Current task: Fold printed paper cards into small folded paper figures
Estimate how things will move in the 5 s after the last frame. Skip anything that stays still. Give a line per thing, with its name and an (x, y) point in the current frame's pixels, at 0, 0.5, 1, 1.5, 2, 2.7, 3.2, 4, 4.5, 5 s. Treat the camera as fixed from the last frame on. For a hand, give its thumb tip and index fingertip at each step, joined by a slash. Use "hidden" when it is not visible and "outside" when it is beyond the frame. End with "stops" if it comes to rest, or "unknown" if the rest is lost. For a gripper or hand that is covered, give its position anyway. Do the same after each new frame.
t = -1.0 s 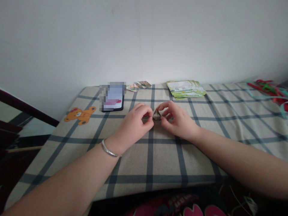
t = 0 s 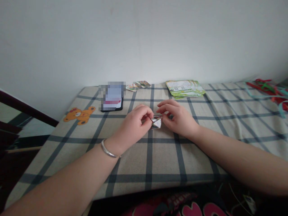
left hand: (147, 118)/(152, 119) (150, 118)/(153, 118) (149, 116)/(151, 114) (151, 116)/(152, 116) (152, 118)/(154, 118) (153, 119)/(156, 119) (151, 118)/(153, 118) (151, 119)/(153, 120) stops
right hand: (164, 117)/(158, 114) (157, 120)/(158, 119) (167, 116)/(159, 115) (158, 121)/(156, 115) (157, 120)/(156, 118) (158, 119)/(157, 118) (157, 119)/(157, 120) (158, 121)/(159, 119) (160, 121)/(155, 122) (157, 121)/(154, 121)

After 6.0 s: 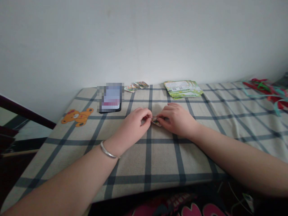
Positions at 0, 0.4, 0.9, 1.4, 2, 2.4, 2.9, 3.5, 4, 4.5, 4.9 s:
small folded paper figure: (155, 121) (155, 121) (154, 119) (153, 116) (151, 117) (150, 118) (152, 118) (152, 118) (153, 118) (153, 117) (152, 115)
left hand: (149, 119)/(152, 121) (148, 119)/(151, 121) (151, 121)/(146, 122) (151, 116)/(145, 117) (154, 119)/(154, 113) (152, 118)/(153, 117) (152, 121)/(153, 118) (151, 120)/(151, 123) (151, 121)/(150, 123) (148, 118)/(150, 123) (139, 117)/(150, 116)
right hand: (158, 120)/(159, 120) (157, 126)/(162, 124) (161, 119)/(163, 120) (158, 116)/(164, 118) (159, 118)/(162, 119) (157, 119)/(161, 118) (157, 120)/(161, 120) (156, 121)/(157, 121) (156, 121)/(159, 122) (158, 118)/(163, 120) (160, 115)/(162, 119)

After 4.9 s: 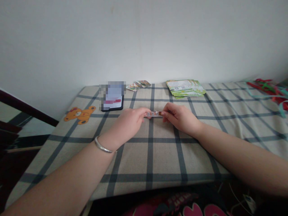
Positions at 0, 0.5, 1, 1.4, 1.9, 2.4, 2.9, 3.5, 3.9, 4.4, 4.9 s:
small folded paper figure: (154, 114) (154, 114) (152, 117) (153, 117) (153, 118) (154, 116) (154, 119) (154, 120) (154, 119) (154, 116) (153, 111)
left hand: (141, 115)/(152, 115) (149, 117)/(154, 110) (149, 118)/(152, 113) (150, 119)/(151, 115) (149, 120)/(149, 120) (148, 119)/(148, 119) (152, 122)/(151, 119) (152, 122)/(151, 122) (153, 122)/(151, 124) (150, 118)/(149, 119) (142, 113)/(151, 110)
right hand: (162, 114)/(164, 118) (161, 114)/(160, 114) (158, 121)/(155, 122) (158, 122)/(156, 122) (158, 121)/(157, 122) (159, 120)/(160, 121) (159, 121)/(158, 118) (157, 122)/(158, 123) (156, 122)/(159, 122) (159, 118)/(162, 120) (165, 113)/(160, 110)

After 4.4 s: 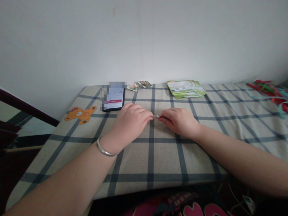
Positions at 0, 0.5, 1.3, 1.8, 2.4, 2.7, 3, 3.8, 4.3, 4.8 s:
small folded paper figure: (156, 116) (155, 112) (158, 98) (145, 87) (147, 85) stops
green-edged printed paper card: (186, 88) (186, 88) (186, 88) (186, 88) (186, 88) (186, 88) (186, 88) (185, 83) (172, 93) (159, 107)
left hand: (152, 118)/(150, 120) (143, 113)/(152, 110) (142, 115)/(146, 101) (147, 119)/(151, 114) (147, 120)/(152, 114) (146, 120)/(152, 114) (148, 121)/(152, 114) (148, 122)/(153, 114) (148, 122)/(151, 108) (150, 125)/(154, 114)
right hand: (160, 118)/(163, 120) (166, 114)/(161, 110) (169, 99)/(169, 100) (154, 92)/(154, 93) (158, 92)/(154, 85) (170, 99)/(169, 93) (175, 96)/(178, 90) (174, 92)/(176, 95) (168, 104)/(172, 106) (167, 118)/(165, 119)

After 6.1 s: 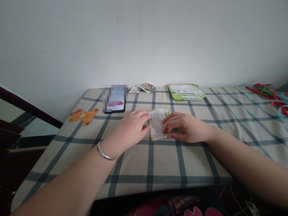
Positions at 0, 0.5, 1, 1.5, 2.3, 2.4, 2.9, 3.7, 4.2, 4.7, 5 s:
left hand: (151, 126)/(152, 117) (152, 121)/(155, 120) (155, 125)/(160, 118) (155, 131)/(159, 123) (154, 131)/(157, 121) (154, 131)/(157, 120) (153, 130)/(156, 120) stops
right hand: (170, 135)/(168, 138) (168, 129)/(169, 130) (166, 119)/(166, 120) (168, 117)/(166, 116) (165, 128)/(162, 124) (165, 127)/(162, 123) (165, 124)/(162, 122) (163, 122)/(161, 118) (165, 117)/(166, 112) (164, 117)/(168, 114) (164, 120)/(169, 120)

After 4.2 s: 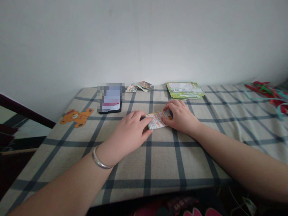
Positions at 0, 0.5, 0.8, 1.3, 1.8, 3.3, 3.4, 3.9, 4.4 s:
left hand: (150, 130)/(152, 120) (150, 130)/(152, 119) (151, 130)/(152, 119) (153, 130)/(152, 112) (149, 125)/(151, 110) (147, 116)/(152, 110) (148, 117)/(152, 109) (150, 116)/(154, 112) (150, 114)/(152, 117)
right hand: (163, 117)/(165, 111) (162, 117)/(166, 114) (162, 120)/(167, 119) (162, 119)/(166, 121) (162, 119)/(166, 119) (165, 113)/(161, 111) (164, 113)/(162, 112) (166, 111)/(163, 110) (165, 112)/(162, 112)

